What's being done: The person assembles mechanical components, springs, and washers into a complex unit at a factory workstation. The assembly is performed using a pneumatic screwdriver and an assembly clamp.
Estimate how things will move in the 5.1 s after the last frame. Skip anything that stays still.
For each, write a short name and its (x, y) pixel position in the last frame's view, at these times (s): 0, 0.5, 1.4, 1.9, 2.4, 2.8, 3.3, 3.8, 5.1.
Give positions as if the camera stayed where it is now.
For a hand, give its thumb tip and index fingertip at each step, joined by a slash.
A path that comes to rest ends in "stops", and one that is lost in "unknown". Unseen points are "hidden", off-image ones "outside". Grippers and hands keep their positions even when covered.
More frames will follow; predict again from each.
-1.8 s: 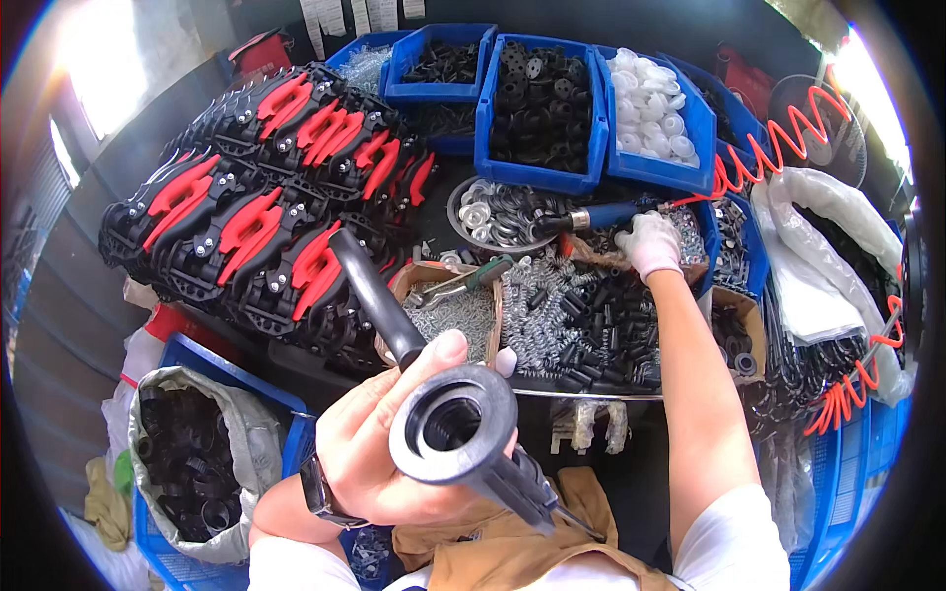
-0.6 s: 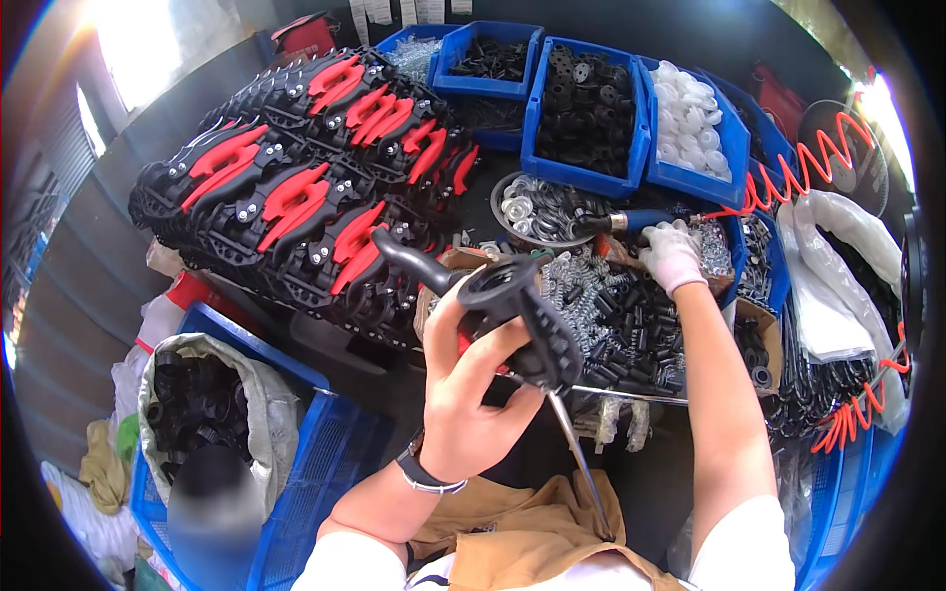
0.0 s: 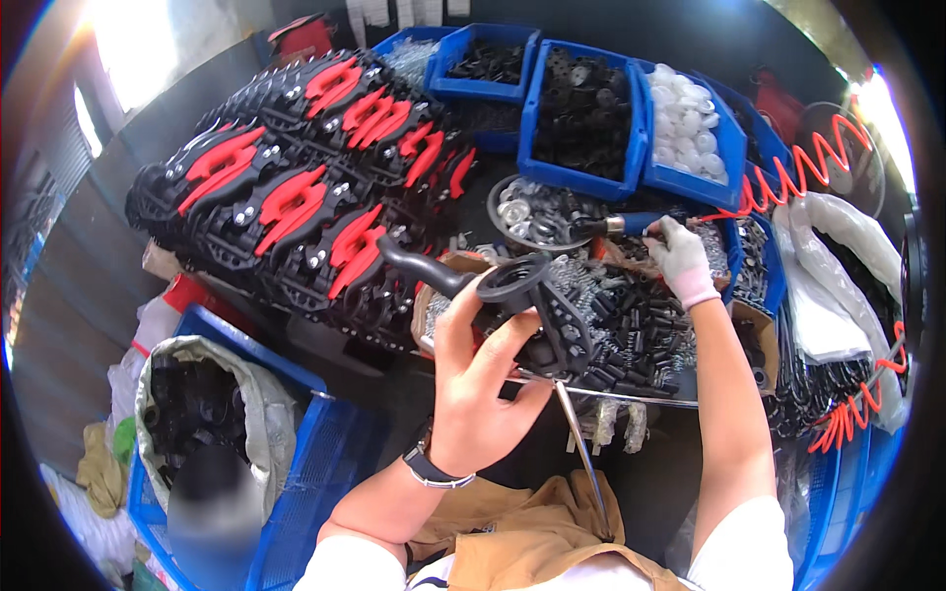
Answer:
black caulking gun with red lever and steel rod: (529, 322) (877, 388) (759, 465) (603, 460) (613, 448) stops
black ribbed plastic collar: hidden hidden hidden hidden hidden hidden hidden (163, 387) (512, 460)
small metal bushing: (649, 230) (805, 346) (718, 427) hidden hidden hidden hidden hidden hidden
left hand: (530, 368)/(533, 310) (741, 390)/(793, 373) (647, 492)/(693, 494) (579, 512)/(620, 511) (478, 461)/(491, 451) (212, 444)/(194, 427) (221, 455)/(202, 442) (184, 413)/(182, 390) (515, 465)/(510, 432)
right hand: (640, 247)/(642, 237) (812, 391)/(829, 368) (696, 478)/(667, 451) (624, 453)/(618, 450) (602, 274)/(598, 267) (591, 270)/(592, 267) (597, 276)/(595, 272) (599, 274)/(594, 264) (623, 421)/(631, 400)

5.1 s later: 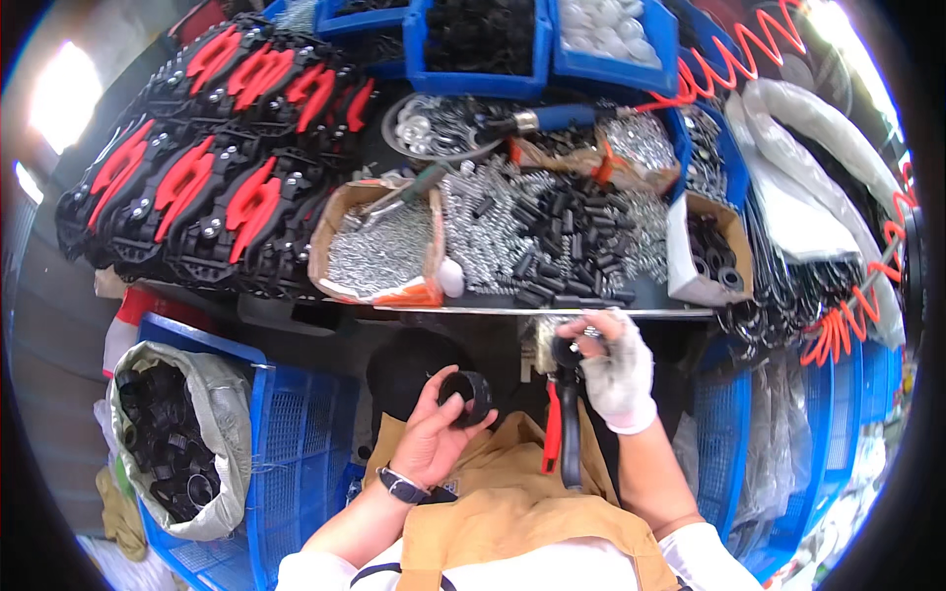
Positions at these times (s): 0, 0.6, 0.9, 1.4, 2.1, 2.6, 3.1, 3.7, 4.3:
black ribbed plastic collar: (464, 399) (506, 408) (484, 394) (573, 342) stops
black ring washer: hidden hidden (711, 261) (570, 343) hidden hidden hidden hidden hidden
small white glue bottle: (451, 276) (451, 276) (451, 276) (451, 276) (469, 276) (596, 280) (612, 339) (601, 374) (597, 381)
black threaded plug with holes: hidden hidden hidden hidden hidden hidden (554, 358) (554, 389) (546, 390)
left hand: (468, 404)/(460, 367) (507, 413)/(498, 384) (480, 401)/(471, 370) (588, 381)/(548, 296) (449, 52)/(447, 37) (459, 71)/(451, 52) (556, 397)/(551, 324) (559, 429)/(547, 356) (535, 378)/(539, 368)
right hand: (581, 343)/(582, 316) (742, 262)/(738, 254) (718, 265)/(722, 252) (631, 364)/(637, 350) (479, 292)/(480, 253) (587, 301)/(589, 278) (625, 334)/(630, 316) (616, 375)/(615, 371) (614, 383)/(612, 380)

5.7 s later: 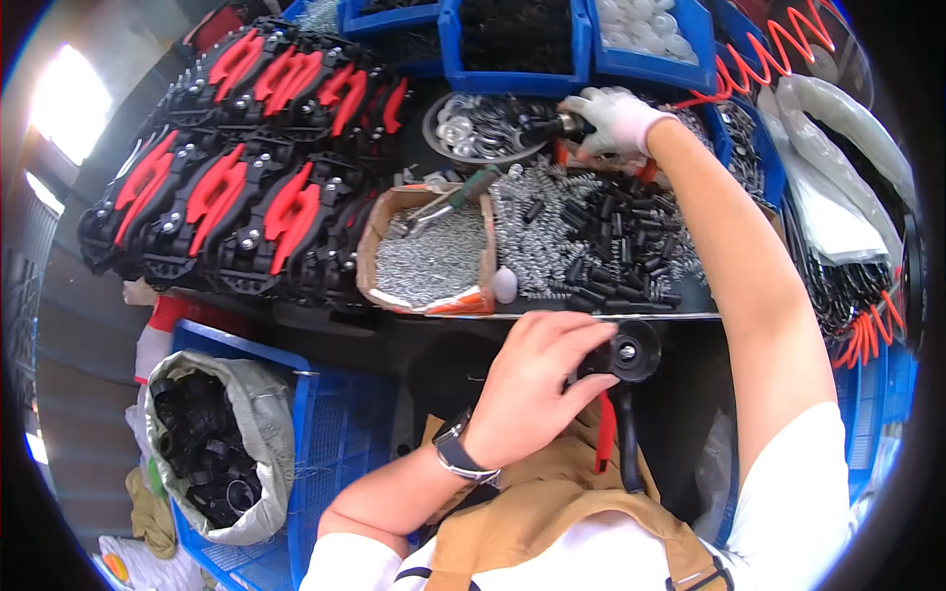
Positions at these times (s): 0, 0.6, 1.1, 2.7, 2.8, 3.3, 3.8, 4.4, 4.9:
black threaded plug with holes: (596, 359) hidden hidden (630, 361) (629, 363) hidden hidden hidden hidden
blue pneumatic screwdriver: (599, 124) (738, 376) (704, 376) (749, 392) (743, 394) (728, 360) (660, 253) (609, 133) (609, 133)
left hand: (598, 379)/(608, 330) (646, 375)/(638, 324) (635, 387)/(618, 333) (653, 390)/(627, 331) (659, 382)/(626, 332) (656, 383)/(624, 320) (656, 376)/(639, 305) (656, 363)/(650, 320) (657, 362)/(653, 324)
right hand: (586, 160)/(568, 108) (725, 412)/(733, 347) (697, 409)/(698, 366) (698, 419)/(714, 368) (688, 422)/(711, 375) (682, 399)/(695, 357) (653, 282)/(642, 225) (667, 293)/(674, 292) (593, 375)/(587, 353)

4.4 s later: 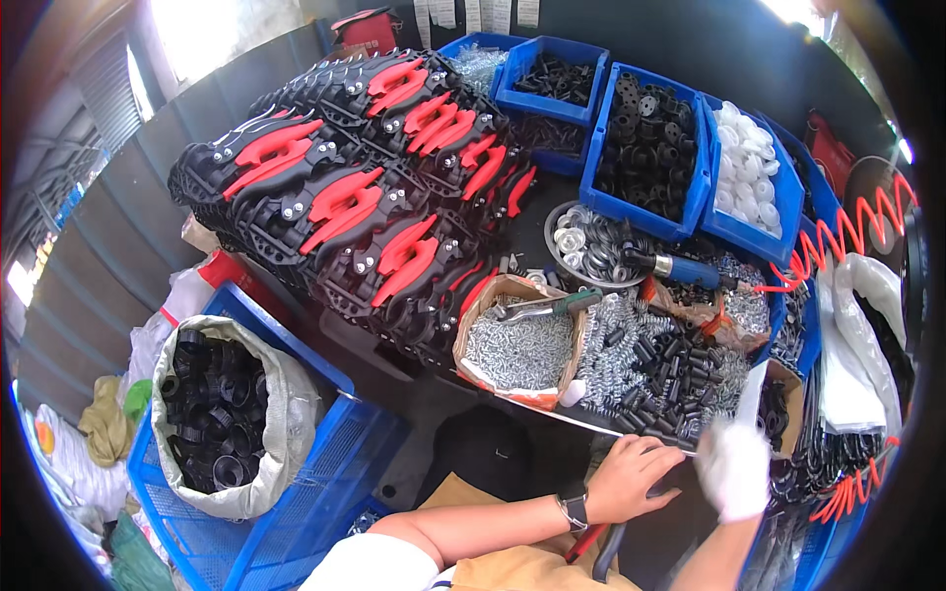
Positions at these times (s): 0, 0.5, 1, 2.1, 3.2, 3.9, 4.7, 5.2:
white plastic plunger disc: hidden hidden hidden hidden (598, 476) (611, 501) stops
silver metal washer: hidden hidden hidden hidden (629, 479) (641, 505) stops
left hand: (675, 491)/(686, 454) (677, 490)/(686, 458) (779, 235)/(780, 225) (574, 222)/(582, 220) (627, 483)/(628, 466) (639, 506)/(644, 493) stops
right hand: (705, 436)/(710, 437) (607, 486)/(608, 465) (761, 323)/(761, 323) (673, 481)/(677, 476) (685, 484)/(678, 477) (685, 489)/(680, 478) (680, 486)/(682, 471) (680, 482)/(680, 464)

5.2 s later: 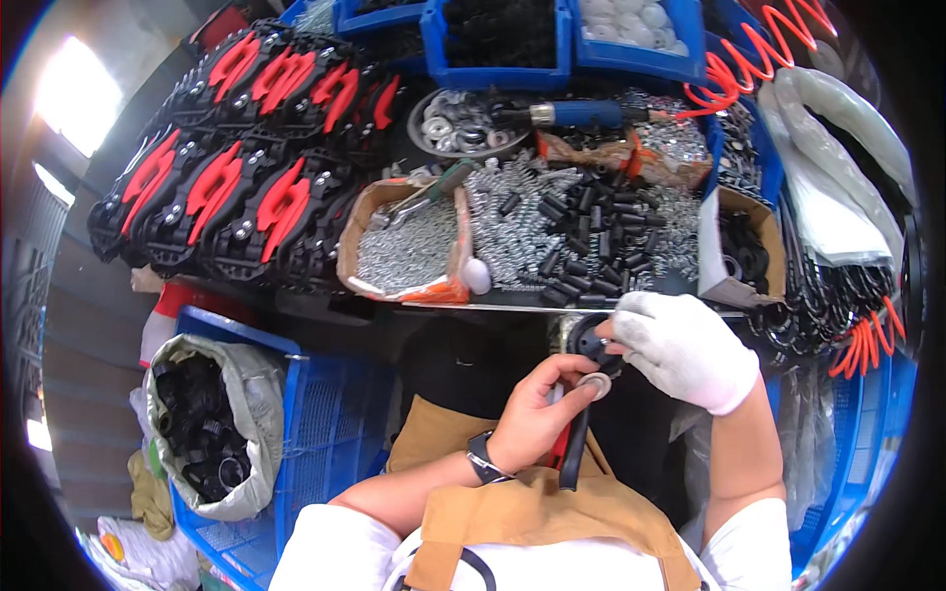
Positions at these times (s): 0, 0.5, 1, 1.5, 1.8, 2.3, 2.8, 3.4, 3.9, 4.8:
black caulking gun with red lever and steel rod: (587, 381) (587, 381) (587, 381) (587, 381) (587, 381) (587, 381) (587, 381) (587, 381) (587, 381) (487, 154)
black ribbed plastic collar: (596, 344) (596, 344) (596, 344) (596, 344) (596, 344) (596, 344) hidden hidden hidden (464, 82)
white plastic plunger disc: (556, 392) (559, 392) (553, 384) (547, 374) (542, 366) (547, 344) (599, 340) (598, 344) (602, 340) (402, 45)
silver metal washer: (594, 386) (595, 388) (592, 389) (589, 388) (590, 349) (605, 347) hidden hidden hidden hidden
small steel nut: hidden hidden hidden hidden hidden hidden (634, 255) (615, 299) (598, 331) hidden
left hand: (594, 390)/(596, 369) (594, 391)/(596, 372) (587, 398)/(597, 387) (584, 389)/(594, 375) (586, 362)/(591, 333) (577, 360)/(562, 310) (622, 366)/(607, 306) (605, 356)/(573, 272) (602, 346)/(572, 276) (485, 264)/(450, 201)
right hand: (623, 353)/(613, 331) (618, 351)/(625, 336) (696, 365)/(632, 316) (674, 348)/(623, 324) (644, 328)/(623, 321) (668, 136)/(679, 135) (652, 265)/(654, 247) (612, 396)/(608, 335) (623, 357)/(613, 343) (674, 421)/(674, 421)

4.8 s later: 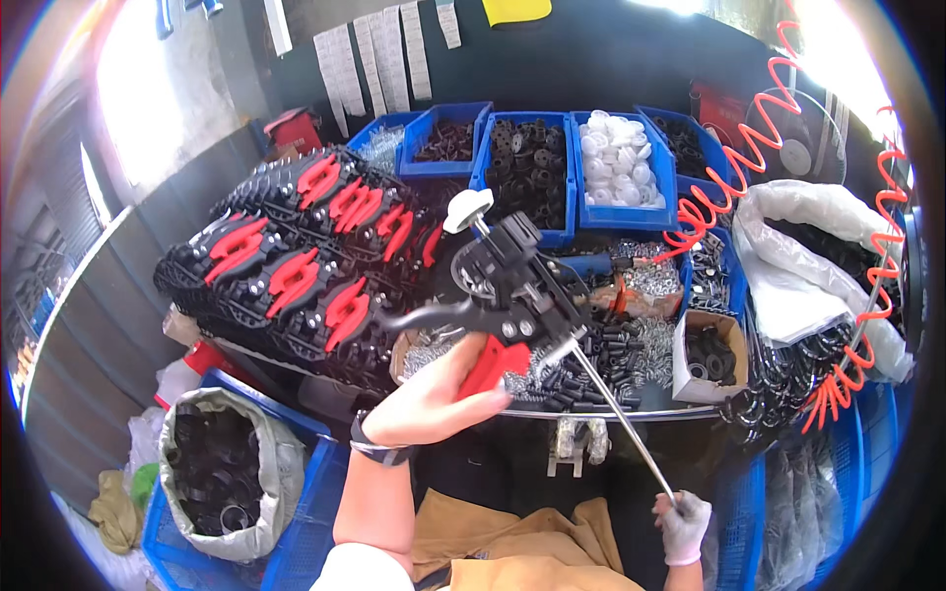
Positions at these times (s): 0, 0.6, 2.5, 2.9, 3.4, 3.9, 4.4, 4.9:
black caulking gun with red lever and steel rod: (517, 295) (587, 364) (607, 507) (588, 508) (624, 476) (602, 458) (575, 439) (592, 437)
black ribbed plastic collar: (507, 244) (560, 320) (575, 491) (578, 473) (604, 453) (557, 443) (576, 396) (591, 395)
white plastic plunger disc: (469, 210) (432, 69) (573, 325) (681, 253) (564, 210) (305, 289) (593, 242) (595, 241)
black plastic housing cover: hidden hidden hidden hidden (705, 511) (612, 467) (573, 448) (588, 444)
left hand: (516, 362)/(494, 325) (594, 418)/(574, 368) (599, 522)/(615, 500) (594, 524)/(597, 497) (639, 513)/(653, 472) (602, 482)/(625, 448) (589, 412)/(584, 431) (459, 383)/(460, 374)
right hand: (661, 502)/(661, 503) (649, 494)/(643, 481) (606, 562)/(629, 543) (649, 584)/(661, 581) (727, 521)/(743, 515) (601, 496)/(594, 486) (750, 465)/(763, 452) (759, 441)/(787, 445)

